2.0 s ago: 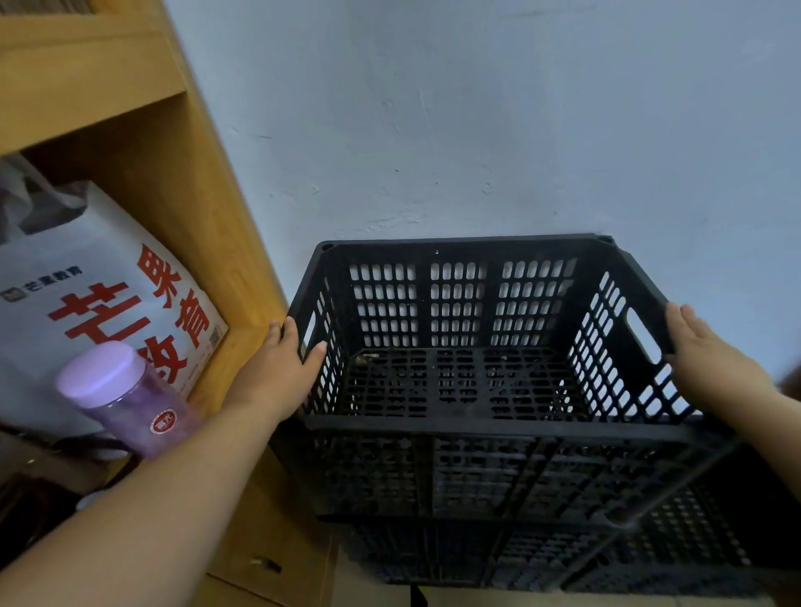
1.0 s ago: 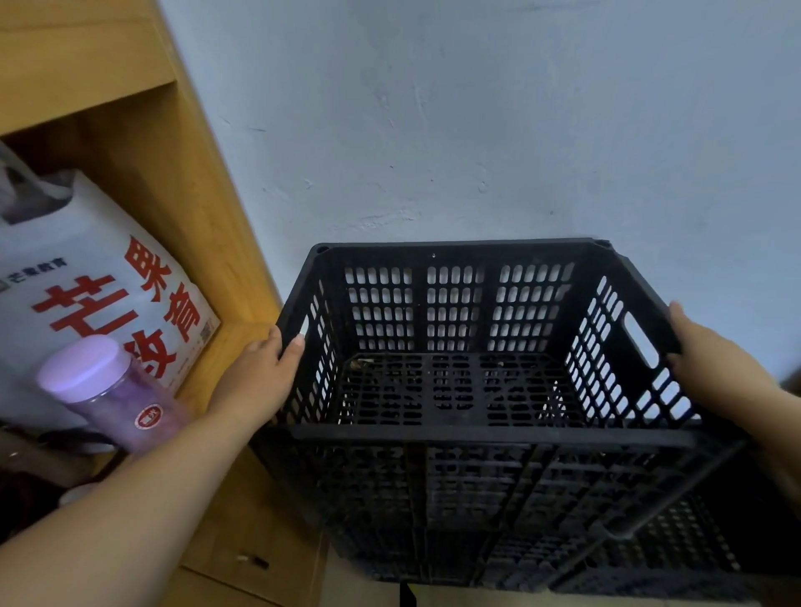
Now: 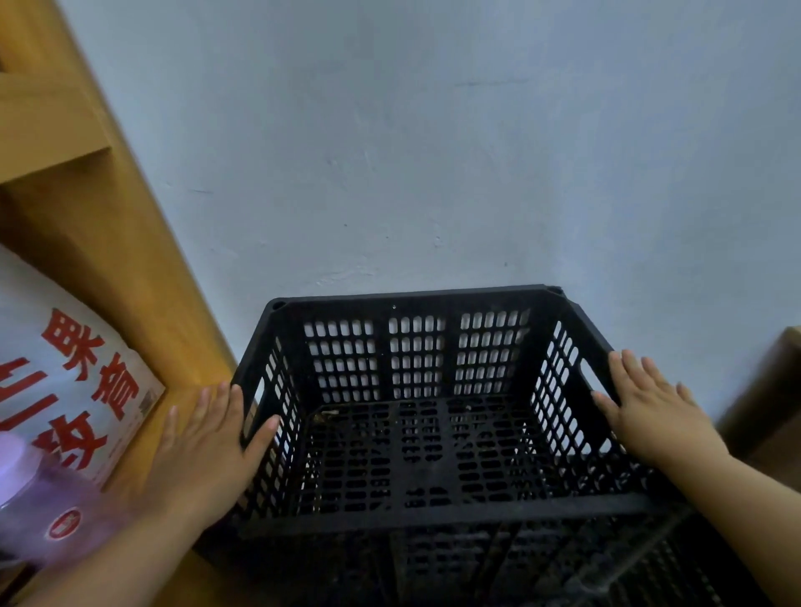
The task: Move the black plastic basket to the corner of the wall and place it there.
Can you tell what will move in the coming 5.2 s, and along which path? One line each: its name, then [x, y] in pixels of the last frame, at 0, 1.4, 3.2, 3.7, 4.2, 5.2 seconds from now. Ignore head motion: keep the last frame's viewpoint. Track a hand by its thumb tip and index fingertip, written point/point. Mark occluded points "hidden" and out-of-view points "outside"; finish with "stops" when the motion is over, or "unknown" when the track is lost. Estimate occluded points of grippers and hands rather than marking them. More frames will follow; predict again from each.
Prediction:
black plastic basket: [676, 576] [676, 576] [634, 544] [642, 542] [689, 602] outside
left hand: [269, 416]/[233, 372] [344, 378]/[324, 342] [551, 548]/[540, 512] [536, 542]/[536, 499] [560, 594]/[559, 539] outside
right hand: [595, 385]/[615, 347] [659, 374]/[675, 334] unknown

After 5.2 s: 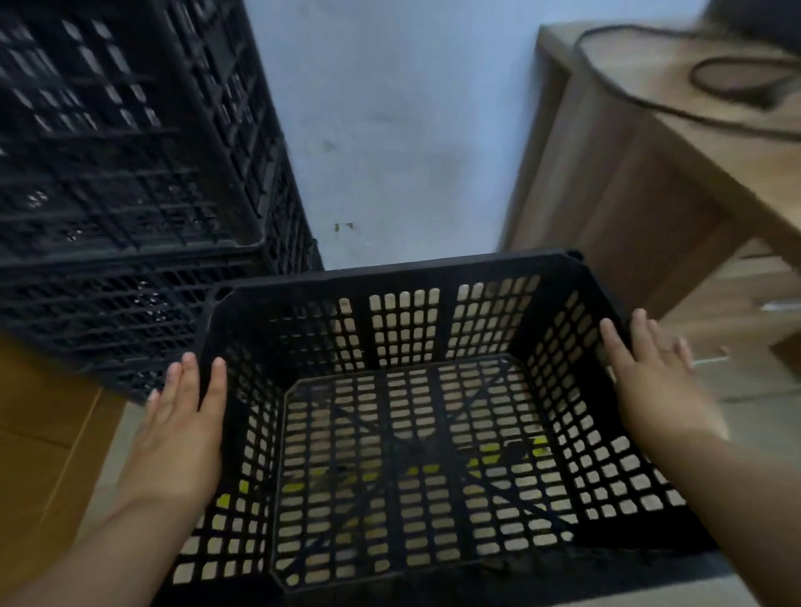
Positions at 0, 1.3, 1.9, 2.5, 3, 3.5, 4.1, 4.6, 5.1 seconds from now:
black plastic basket: [419, 432] hidden hidden hidden outside outside outside hidden hidden

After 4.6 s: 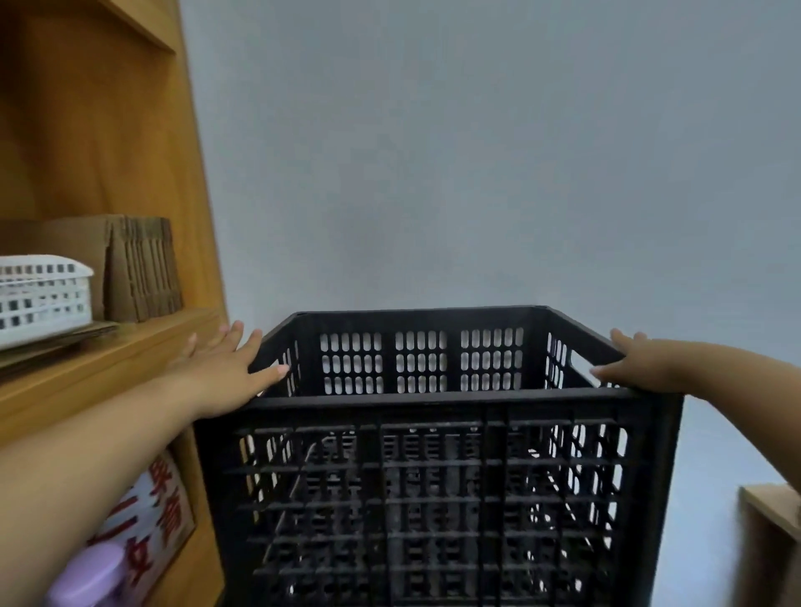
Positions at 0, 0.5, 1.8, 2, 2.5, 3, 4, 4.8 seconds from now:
black plastic basket: [432, 457] [420, 463] [419, 472] [414, 471] [411, 476] [410, 469] [423, 468] [411, 472]
left hand: [286, 360]/[259, 323] [268, 349]/[250, 327] [309, 352]/[297, 325] [310, 351]/[302, 324] [303, 366]/[308, 349] [242, 376]/[224, 308] [230, 378]/[254, 316] [295, 345]/[297, 327]
right hand: [585, 368]/[609, 333] [582, 361]/[609, 345] [510, 346]/[527, 304] [512, 342]/[530, 300] [513, 344]/[523, 308] [561, 367]/[585, 307] [597, 381]/[609, 349] [503, 340]/[524, 331]

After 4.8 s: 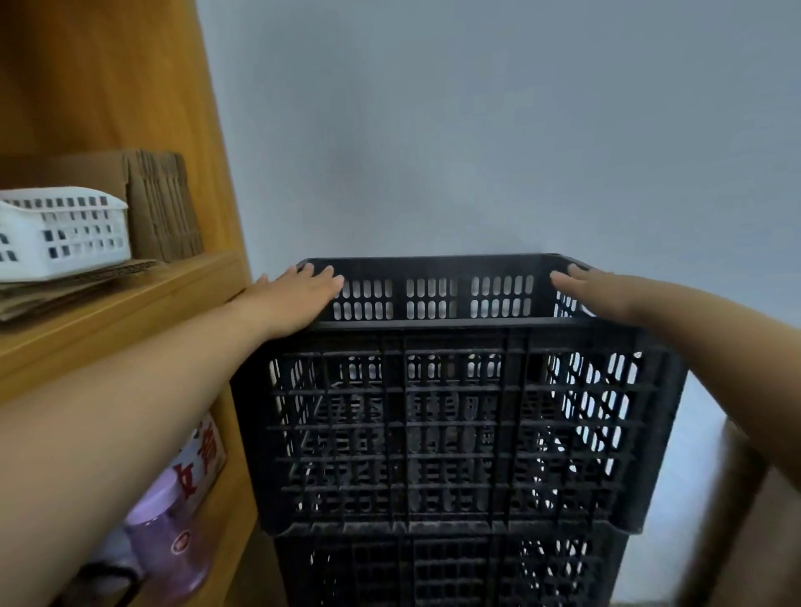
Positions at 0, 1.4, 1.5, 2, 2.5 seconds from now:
black plastic basket: [451, 394] [457, 375] [456, 375] [458, 363] [457, 354]
left hand: [337, 278]/[333, 263] [354, 277]/[342, 248] [353, 278]/[341, 249] [347, 276]/[329, 245] [345, 268]/[324, 238]
right hand: [542, 270]/[556, 265] [544, 276]/[558, 237] [525, 275]/[535, 238] [527, 274]/[543, 240] [523, 269]/[547, 232]

